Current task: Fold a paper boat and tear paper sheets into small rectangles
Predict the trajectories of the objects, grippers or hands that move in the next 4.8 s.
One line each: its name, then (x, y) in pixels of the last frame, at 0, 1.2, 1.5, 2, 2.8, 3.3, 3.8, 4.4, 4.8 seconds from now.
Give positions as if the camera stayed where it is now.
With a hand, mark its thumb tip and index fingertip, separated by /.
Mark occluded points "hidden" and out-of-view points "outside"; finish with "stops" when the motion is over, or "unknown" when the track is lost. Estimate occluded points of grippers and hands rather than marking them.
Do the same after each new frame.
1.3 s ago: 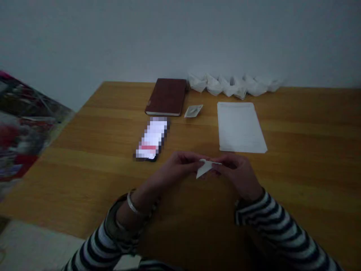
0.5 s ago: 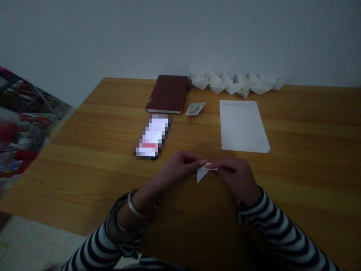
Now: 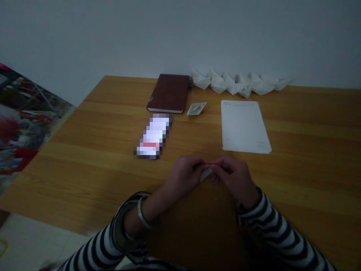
white folded paper: (206, 173) (217, 164) (212, 155) (208, 158) (211, 160) (211, 154) stops
left hand: (207, 166)/(209, 169) (210, 160)/(213, 162) (207, 157)/(205, 149) (203, 156)/(203, 145) (207, 156)/(205, 143) (209, 166)/(207, 148) (209, 163)/(208, 146) (209, 158)/(209, 152) (208, 156)/(206, 156)
right hand: (210, 167)/(209, 168) (219, 159)/(218, 154) (221, 159)/(220, 160) (214, 163)/(211, 160) (217, 159)/(215, 147) (214, 168)/(213, 151) (216, 168)/(216, 150) (221, 157)/(218, 158) (220, 160)/(223, 164)

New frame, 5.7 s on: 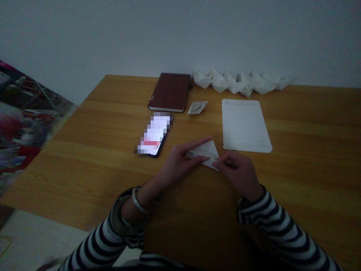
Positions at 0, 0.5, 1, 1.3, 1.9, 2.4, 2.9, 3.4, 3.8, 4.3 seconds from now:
white folded paper: (207, 154) (216, 152) (214, 156) (215, 155) (214, 151) (209, 162) (206, 157) (207, 152) (210, 151) (208, 153)
left hand: (209, 160)/(209, 139) (212, 160)/(214, 141) (208, 153)/(213, 157) (213, 160)/(213, 167) (204, 150)/(207, 138) (208, 154)/(197, 142) (210, 160)/(212, 152) (208, 161)/(206, 148) (200, 147)/(204, 143) (204, 156)/(203, 148)
right hand: (213, 164)/(219, 166) (216, 158)/(212, 159) (219, 157)/(217, 142) (213, 159)/(217, 142) (222, 155)/(221, 141) (215, 161)/(208, 151) (217, 160)/(215, 157) (216, 161)/(215, 153) (221, 156)/(221, 150) (217, 159)/(217, 154)

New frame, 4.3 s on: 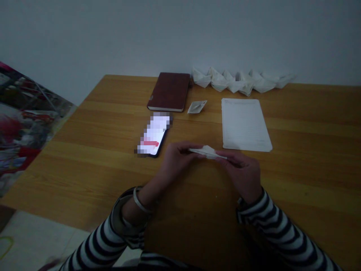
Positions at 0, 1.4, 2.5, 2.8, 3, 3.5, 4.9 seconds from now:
white folded paper: (208, 153) (210, 162) (208, 167) (213, 157) (216, 145) (219, 154) (204, 162)
left hand: (204, 156)/(203, 148) (208, 160)/(216, 152) (207, 163)/(208, 167) (202, 159)/(211, 156) (204, 161)/(213, 147) (211, 163)/(220, 158) (205, 162)/(210, 147)
right hand: (217, 158)/(216, 153) (215, 160)/(217, 155) (214, 162)/(212, 162) (222, 155)/(223, 148) (214, 158)/(217, 154) (213, 159)/(212, 168) (211, 167)/(207, 154)

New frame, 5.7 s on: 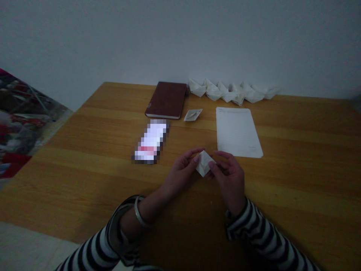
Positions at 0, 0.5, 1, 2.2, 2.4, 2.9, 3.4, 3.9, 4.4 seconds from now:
left hand: (201, 158)/(205, 151) (205, 160)/(211, 154) (206, 166)/(216, 159) (206, 165)/(204, 145) (206, 167)/(208, 161) (205, 162)/(201, 165) (201, 159)/(197, 161) (203, 171)/(205, 151) (203, 170)/(206, 154)
right hand: (210, 162)/(215, 154) (204, 166)/(210, 154) (209, 167)/(210, 165) (207, 168)/(204, 172) (213, 167)/(208, 166) (214, 161)/(212, 164) (206, 168)/(208, 152) (209, 171)/(207, 156) (210, 170)/(207, 158)

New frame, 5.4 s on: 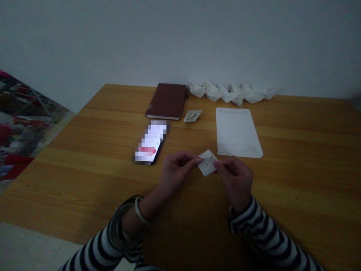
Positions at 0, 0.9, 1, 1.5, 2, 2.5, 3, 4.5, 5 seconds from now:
white folded paper: (208, 163) (206, 166) (206, 167) (205, 170) (210, 175) (208, 171) (208, 164) (208, 160) (209, 158)
left hand: (203, 160)/(199, 162) (204, 160)/(206, 156) (203, 161)/(205, 157) (201, 164)/(204, 155) (206, 165)/(204, 151) (204, 160)/(200, 148) (203, 160)/(197, 144) (205, 166)/(207, 156) (201, 163)/(203, 163)
right hand: (214, 163)/(218, 167) (212, 162)/(216, 159) (212, 162)/(215, 158) (205, 167)/(206, 157) (205, 170)/(205, 154) (211, 162)/(209, 148) (209, 163)/(208, 169) (215, 164)/(214, 163) (214, 164)/(217, 165)

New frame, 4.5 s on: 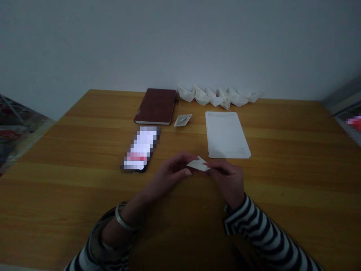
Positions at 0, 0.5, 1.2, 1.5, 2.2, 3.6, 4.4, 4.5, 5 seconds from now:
left hand: (196, 170)/(198, 161) (193, 167)/(194, 168) (195, 165)/(191, 167) (196, 163)/(190, 159) (198, 166)/(204, 170) (198, 167)/(198, 181) (199, 172)/(206, 161) (199, 172)/(206, 162) (201, 174)/(209, 165)
right hand: (207, 168)/(205, 166) (206, 168)/(208, 169) (205, 168)/(210, 172) (206, 165)/(211, 172) (206, 167)/(214, 162) (201, 169)/(202, 178) (203, 168)/(206, 179) (203, 168)/(206, 178) (202, 169)/(201, 171)

